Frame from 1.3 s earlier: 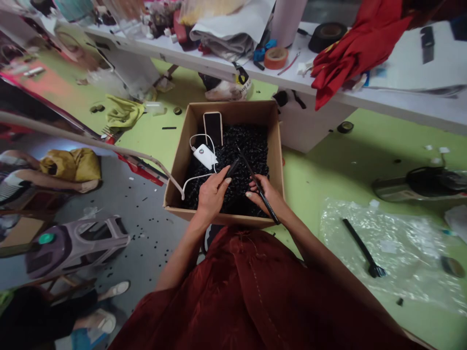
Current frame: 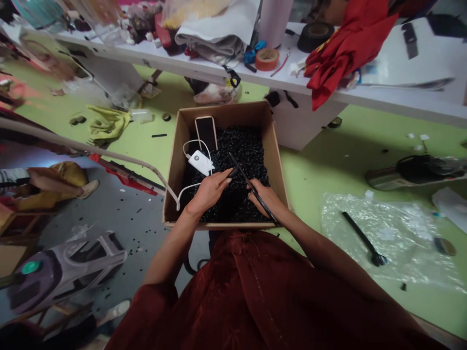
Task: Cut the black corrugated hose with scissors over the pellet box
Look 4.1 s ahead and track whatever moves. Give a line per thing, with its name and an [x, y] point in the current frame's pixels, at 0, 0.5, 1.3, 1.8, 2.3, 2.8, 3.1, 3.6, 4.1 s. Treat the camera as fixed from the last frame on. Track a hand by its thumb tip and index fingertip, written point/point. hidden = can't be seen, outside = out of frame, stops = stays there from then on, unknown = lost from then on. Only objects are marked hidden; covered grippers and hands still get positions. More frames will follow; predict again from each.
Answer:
large black scissors: [250, 186] [254, 185] [259, 179] [259, 176] [255, 178] [256, 178] [256, 177] [255, 179] [254, 179]
long black corrugated hose: [188, 247] [191, 222] [218, 215] [216, 206] [212, 207] [224, 200] [224, 200] [217, 201] [214, 209]
left hand: [231, 180]/[234, 170] [230, 172]/[236, 168] [243, 167]/[246, 162] [237, 165]/[238, 158] [237, 161]/[236, 160] [235, 165]/[241, 158] [238, 164]/[243, 155] [236, 158]/[240, 163] [237, 161]/[241, 157]
right hand: [251, 194]/[246, 189] [253, 192]/[248, 190] [252, 185]/[251, 182] [250, 186]/[252, 179] [248, 188]/[249, 180] stops

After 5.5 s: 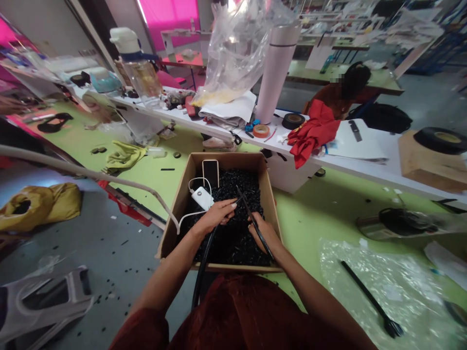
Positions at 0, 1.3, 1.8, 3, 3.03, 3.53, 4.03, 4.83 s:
left hand: [237, 205]/[240, 200] [236, 201]/[237, 202] [239, 204]/[240, 204] [243, 207]/[244, 213] [243, 207]/[244, 213] [243, 207]/[243, 212] [241, 206]/[242, 211] [235, 204]/[239, 203]
right hand: [252, 226]/[248, 221] [245, 224]/[246, 215] [243, 227]/[245, 215] [253, 227]/[248, 222] [253, 227]/[248, 222] [254, 228]/[248, 222] [253, 227]/[248, 222] [250, 222]/[250, 220]

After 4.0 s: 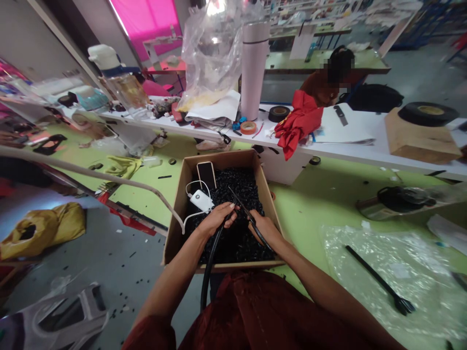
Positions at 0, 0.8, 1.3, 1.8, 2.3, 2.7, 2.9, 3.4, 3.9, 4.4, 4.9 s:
left hand: [237, 204]/[239, 210] [230, 203]/[235, 202] [232, 201]/[237, 198] [234, 203]/[237, 202] [232, 200]/[235, 197] [234, 203]/[237, 200] [233, 204]/[235, 200] [234, 205]/[235, 201] [234, 205]/[236, 206] [234, 204]/[233, 209] [230, 206]/[233, 202]
right hand: [252, 223]/[247, 220] [248, 219]/[249, 217] [248, 219]/[248, 217] [248, 218]/[249, 212] [245, 219]/[246, 210] [244, 222]/[244, 212] [244, 222]/[244, 215] [252, 224]/[246, 219] [254, 225]/[247, 221] [252, 225]/[248, 221] [253, 220]/[250, 214]

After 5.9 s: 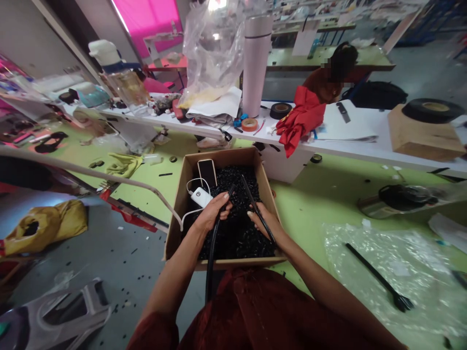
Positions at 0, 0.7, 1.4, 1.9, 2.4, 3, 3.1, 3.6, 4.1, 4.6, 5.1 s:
left hand: [231, 195]/[234, 195] [234, 198]/[235, 193] [237, 201]/[239, 196] [236, 201]/[238, 206] [232, 200]/[236, 199] [233, 199]/[236, 195] [233, 199]/[236, 193] [232, 197]/[235, 200] [230, 197]/[236, 197] [230, 200]/[238, 201] [226, 196]/[235, 196]

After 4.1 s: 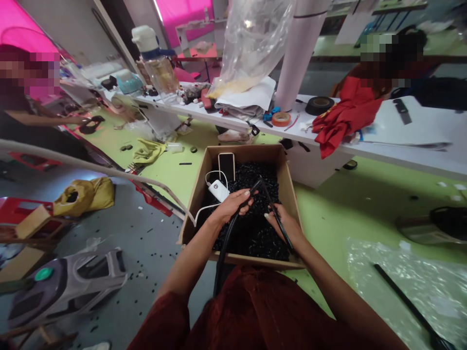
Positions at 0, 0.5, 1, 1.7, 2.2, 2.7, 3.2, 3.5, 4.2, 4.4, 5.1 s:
large black scissors: [274, 209] [273, 207] [272, 208] [272, 209] [269, 212] [270, 212] [268, 211] [267, 212] [266, 215] [267, 214] [273, 207]
long black corrugated hose: [227, 237] [225, 240] [225, 235] [228, 235] [225, 238] [225, 238] [224, 240] [223, 241] [220, 245] [219, 245] [236, 237]
left hand: [252, 192]/[257, 194] [252, 195]/[259, 198] [247, 191]/[256, 193] [251, 194]/[253, 188] [254, 193]/[255, 192] [257, 199]/[260, 200] [257, 199]/[256, 203] [257, 200]/[251, 207] [254, 201]/[250, 207] [254, 202]/[249, 208] [259, 201]/[260, 192]
right hand: [267, 215]/[269, 208] [267, 216]/[268, 210] [265, 217]/[267, 210] [264, 218]/[265, 209] [261, 221]/[264, 208] [262, 221]/[263, 210] [270, 222]/[265, 216] [271, 222]/[265, 219] [269, 223]/[266, 221] [269, 221]/[267, 219] [267, 214]/[268, 211]

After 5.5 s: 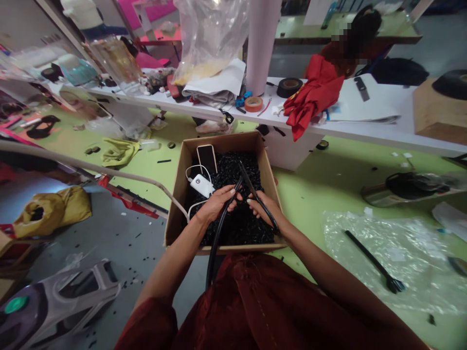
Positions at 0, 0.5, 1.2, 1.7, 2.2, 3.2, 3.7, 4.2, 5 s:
large black scissors: [255, 193] [254, 182] [251, 188] [255, 188] [240, 165] [247, 173] [245, 191] [246, 194] [246, 195]
long black corrugated hose: [218, 230] [218, 233] [205, 221] [200, 220] [198, 221] [205, 218] [197, 221] [198, 224] [196, 227]
left hand: [238, 190]/[242, 188] [237, 189]/[238, 181] [213, 172]/[217, 171] [212, 169]/[217, 166] [224, 184]/[230, 179] [227, 188]/[226, 194] [221, 186]/[227, 181] [224, 188]/[228, 181] [224, 190]/[227, 184]
right hand: [248, 201]/[249, 198] [248, 192]/[249, 187] [249, 198]/[251, 190] [248, 196]/[250, 190] [227, 174]/[234, 170] [238, 182]/[243, 174] [236, 201]/[241, 189] [237, 204]/[242, 191] [248, 203]/[245, 200]

